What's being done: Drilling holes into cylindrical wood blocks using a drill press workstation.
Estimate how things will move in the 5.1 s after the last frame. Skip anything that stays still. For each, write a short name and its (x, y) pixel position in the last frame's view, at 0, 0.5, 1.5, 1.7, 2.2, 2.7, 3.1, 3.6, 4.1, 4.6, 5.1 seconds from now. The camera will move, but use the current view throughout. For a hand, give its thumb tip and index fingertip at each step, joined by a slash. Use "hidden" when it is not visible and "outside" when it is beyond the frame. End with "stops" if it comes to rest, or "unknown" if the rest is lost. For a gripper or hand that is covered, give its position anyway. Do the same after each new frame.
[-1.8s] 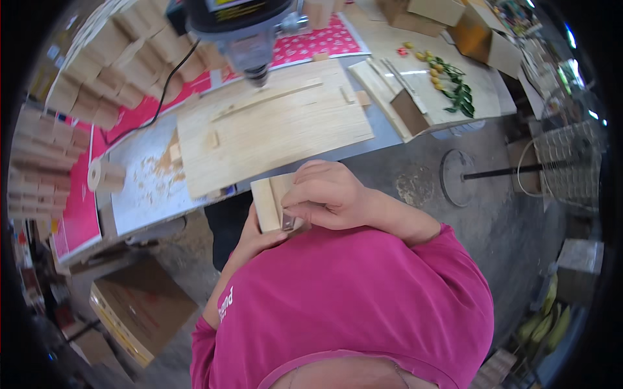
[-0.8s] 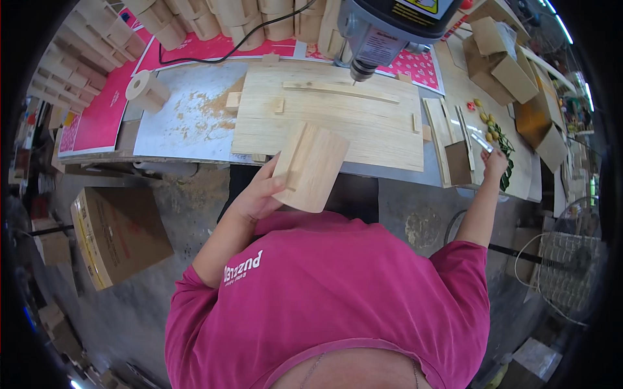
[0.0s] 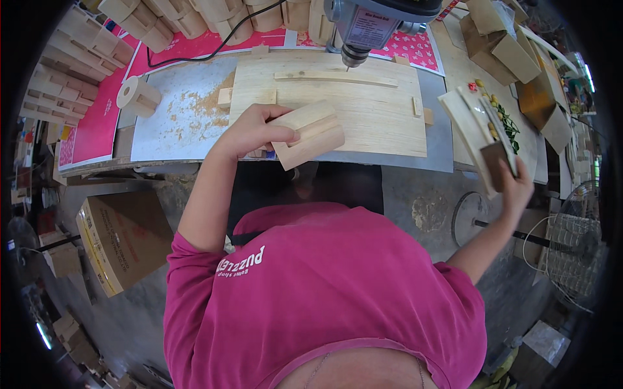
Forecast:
grooved wooden cylinder block: (308, 134) (274, 137) (303, 133) (303, 132) (331, 129) (333, 130) (331, 130) (324, 127) (330, 128) (343, 100) (325, 88)
wooden drilling jig with slotted guide: (481, 138) (369, 142) (367, 137) (365, 136) (373, 131) (376, 131) (373, 133) (376, 130) (376, 130) (376, 107) (363, 92)
left hand: (294, 134)/(294, 116) (259, 132)/(271, 107) (287, 160)/(268, 128) (300, 162)/(274, 130) (323, 170)/(307, 129) (314, 161)/(303, 140) (260, 87)/(287, 76) (269, 87)/(303, 74) (279, 135)/(275, 110) (320, 129)/(310, 97) (300, 119)/(295, 91)
right hand: (500, 163)/(509, 157) (419, 153)/(422, 135) (402, 146)/(426, 122) (398, 142)/(421, 125) (388, 141)/(414, 120) (398, 139)/(410, 126) (440, 105)/(406, 114) (423, 97)/(392, 112) (409, 135)/(404, 125) (393, 123)/(412, 113) (387, 107)/(402, 91)

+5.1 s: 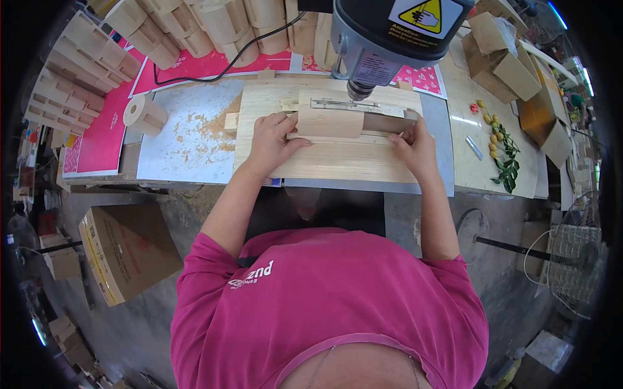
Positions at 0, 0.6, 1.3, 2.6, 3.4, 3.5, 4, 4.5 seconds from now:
grooved wooden cylinder block: (331, 115) (330, 115) (331, 117) (354, 118) (355, 117) (352, 116) (339, 136) (314, 232)
wooden drilling jig with slotted guide: (368, 122) (367, 122) (368, 125) (390, 126) (390, 125) (388, 124) (376, 144) (341, 229)
drill press feed lever with red knob: hidden (462, 25) (423, 99) (433, 91) (456, 32) (448, 30) hidden hidden
left hand: (306, 146)/(301, 118) (307, 146)/(302, 117) (307, 147)/(303, 119) (330, 146)/(326, 116) (330, 145)/(324, 117) (331, 145)/(324, 118) (321, 162)/(312, 135) (327, 254)/(328, 199)
right hand: (391, 134)/(407, 118) outside (412, 121)/(411, 118) (435, 112)/(428, 110) outside outside (389, 152)/(396, 135) (347, 237)/(362, 221)

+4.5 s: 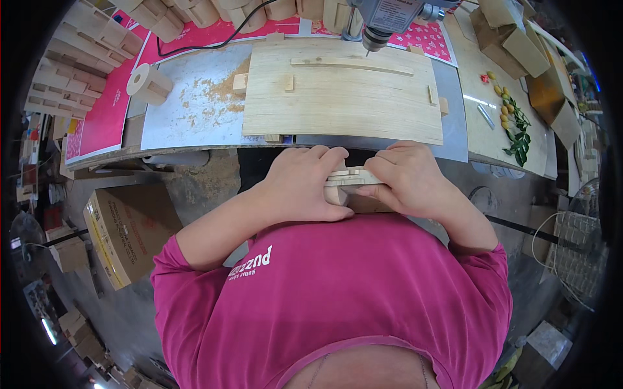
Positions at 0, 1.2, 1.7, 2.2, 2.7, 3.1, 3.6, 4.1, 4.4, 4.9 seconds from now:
grooved wooden cylinder block: (329, 187) (249, 214) (248, 213) (266, 181) (285, 188) (310, 165) (355, 137) (347, 105) (350, 105) (355, 74)
wooden drilling jig with slotted guide: (358, 183) (339, 168) (339, 169) (353, 162) (354, 174) (366, 165) (401, 145) (389, 113) (390, 115) (393, 82)
left hand: (343, 211)/(344, 152) (197, 192)/(257, 176) (233, 229)/(242, 184) (256, 194)/(263, 159) (271, 188)/(281, 170) (296, 158)/(290, 133) (341, 146)/(315, 86) (335, 129)/(303, 82) (330, 137)/(315, 98) (332, 104)/(320, 77)
right hand: (365, 192)/(380, 175) (367, 158)/(378, 150) (392, 162)/(387, 142) (394, 160)/(390, 137) (393, 175)/(390, 155) (398, 170)/(398, 151) (414, 152)/(419, 132) (410, 115)/(423, 96) (411, 121)/(419, 118) (413, 95)/(421, 93)

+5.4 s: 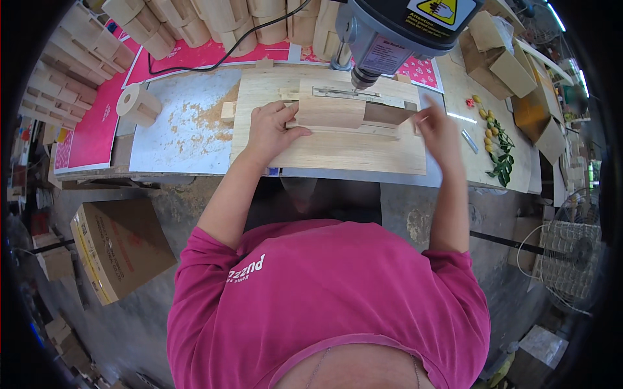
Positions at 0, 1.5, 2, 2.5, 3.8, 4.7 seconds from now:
grooved wooden cylinder block: (332, 105) (329, 105) (356, 105) (357, 107) (337, 120) (164, 144)
wooden drilling jig with slotted guide: (369, 113) (367, 114) (391, 115) (391, 116) (380, 126) (342, 169)
drill press feed lever with red knob: hidden (430, 83) (466, 23) (428, 81) hidden hidden
left hand: (307, 136)/(300, 109) (306, 135)/(299, 113) (330, 136)/(324, 107) (331, 136)/(323, 107) (317, 146)/(310, 123) (143, 147)/(150, 138)
right hand: (416, 115)/(423, 99) (428, 101)/(426, 96) outside/(465, 3) (424, 108)/(419, 103) (410, 130)/(412, 116) (396, 165)/(395, 151)

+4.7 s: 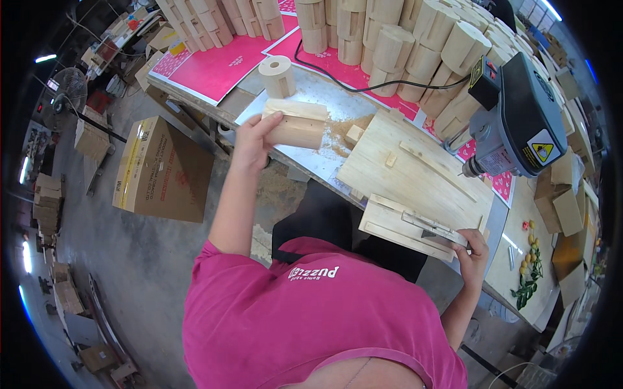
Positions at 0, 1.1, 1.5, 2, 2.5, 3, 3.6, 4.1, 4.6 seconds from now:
grooved wooden cylinder block: (295, 124) (273, 50) stops
grooved wooden cylinder block: (391, 49) (391, 49) (391, 49) (389, 46) (389, 151) (390, 192) (417, 202) (431, 204) (432, 175)
wooden drilling jig with slotted guide: (414, 229) (423, 225) (424, 226) (425, 226) (431, 216) (430, 218) (440, 222) (450, 223) (454, 196)
left hand: (276, 114)/(281, 111) (277, 51)/(262, 36) (340, 32)/(317, 13) (394, 64)/(369, 44) (376, 143)/(386, 122) (398, 186)/(402, 176) (408, 145)/(407, 142) (405, 222)/(409, 192) (401, 188)/(408, 163)
right hand: (454, 245)/(459, 234) (457, 247)/(464, 237) (456, 247)/(462, 238) (453, 245)/(459, 236) (460, 236)/(466, 226) (460, 234)/(465, 224) (459, 233)/(474, 218) (457, 231)/(481, 220) (462, 208)/(483, 194)

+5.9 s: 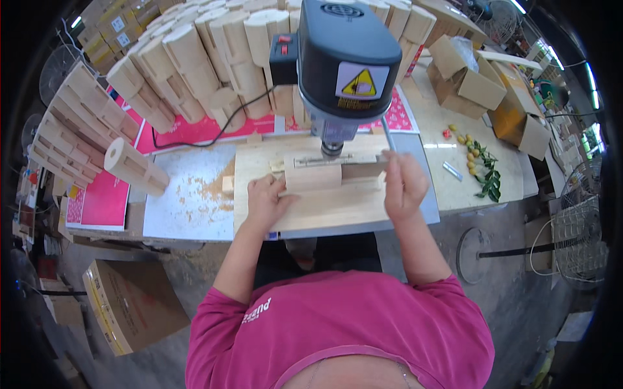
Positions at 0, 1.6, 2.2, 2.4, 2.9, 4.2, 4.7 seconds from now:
grooved wooden cylinder block: (313, 171) (331, 171) (333, 169) (332, 170) (251, 213) (322, 184) (318, 167)
wooden drilling jig with slotted guide: (348, 171) (361, 168) (365, 168) (364, 168) (350, 231) (357, 186) (350, 169)
drill press feed lever with red knob: (388, 136) (382, 134) (410, 62) (406, 62) (406, 62) hidden hidden
left hand: (295, 200)/(289, 179) (314, 194)/(307, 176) (318, 193)/(309, 173) (320, 191)/(312, 173) (240, 218)/(234, 212) (310, 215)/(294, 182) (302, 197)/(288, 170)
right hand: (389, 159)/(385, 154) (373, 163)/(371, 160) (390, 34)/(389, 42) (385, 92)/(381, 83) (380, 213)/(378, 207) (371, 189)/(380, 174) (363, 169)/(372, 151)

